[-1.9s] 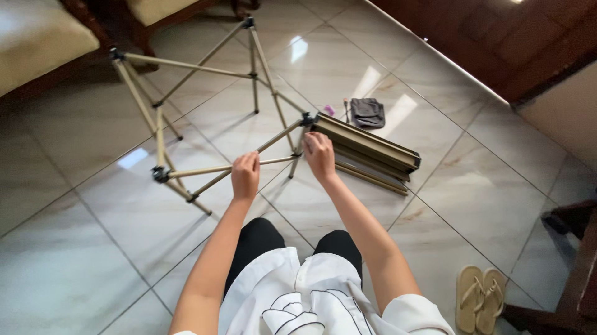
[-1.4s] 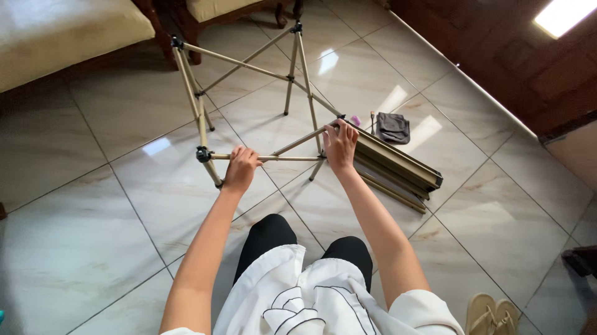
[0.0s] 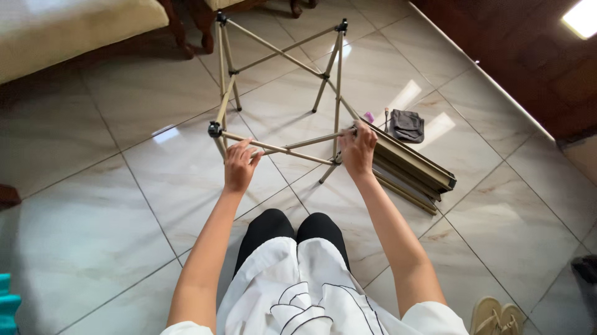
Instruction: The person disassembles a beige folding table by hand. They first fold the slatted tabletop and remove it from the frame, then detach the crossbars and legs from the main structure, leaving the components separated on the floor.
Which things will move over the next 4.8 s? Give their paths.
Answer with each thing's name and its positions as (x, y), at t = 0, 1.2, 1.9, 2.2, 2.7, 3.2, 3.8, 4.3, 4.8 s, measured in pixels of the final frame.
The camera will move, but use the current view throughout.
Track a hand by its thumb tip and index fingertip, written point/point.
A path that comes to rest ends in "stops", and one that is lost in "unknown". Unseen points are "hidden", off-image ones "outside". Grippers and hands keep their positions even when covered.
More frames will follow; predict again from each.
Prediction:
beige folding table frame: (284, 100) (287, 94) (288, 88) (288, 88) (286, 87) (287, 88) (289, 88) (282, 95) (269, 96)
left hand: (261, 153)/(255, 150) (237, 134)/(228, 132) (242, 125)/(234, 120) (245, 126)/(236, 123) (243, 125)/(230, 113) (250, 122)/(232, 97) (238, 108)/(232, 99) (234, 118)/(222, 105) (209, 99)/(189, 109)
right hand: (338, 138)/(345, 130) (344, 131)/(349, 129) (343, 119)/(350, 117) (342, 114)/(350, 115) (338, 115)/(351, 112) (342, 112)/(351, 105) (351, 104)/(353, 99) (339, 118)/(345, 111) (307, 138)/(324, 126)

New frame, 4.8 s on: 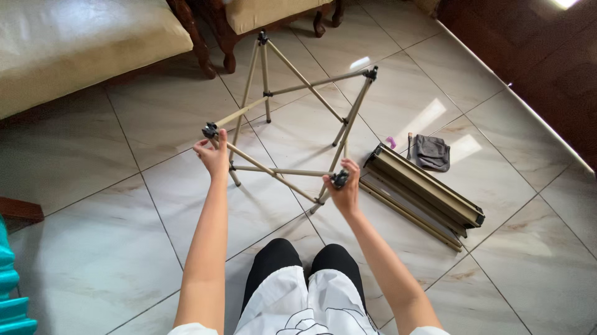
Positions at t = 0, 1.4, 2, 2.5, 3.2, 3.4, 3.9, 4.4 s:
beige folding table frame: (285, 126) (280, 122) (285, 122) (277, 125) (278, 123) (279, 125) (278, 138) (280, 147)
left hand: (225, 131)/(204, 139) (315, 180)/(314, 176) (264, 177)/(263, 166) (239, 166)/(242, 160) (220, 152)/(237, 140) (222, 151)/(227, 133) (245, 142)/(232, 126) (258, 137)/(249, 123)
right hand: (323, 175)/(342, 163) (320, 171)/(316, 164) (287, 182)/(283, 172) (348, 134)/(362, 118) (344, 133)/(354, 121) (339, 135)/(350, 122) (310, 139)/(325, 123) (295, 149)/(311, 130)

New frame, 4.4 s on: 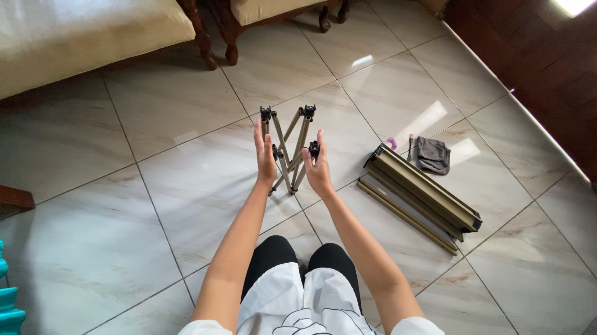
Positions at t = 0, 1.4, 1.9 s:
left hand: (267, 136)/(258, 121) (278, 136)/(275, 134) (281, 137)/(277, 132)
right hand: (304, 149)/(321, 131) (329, 125)/(311, 121) (330, 126)/(312, 125)

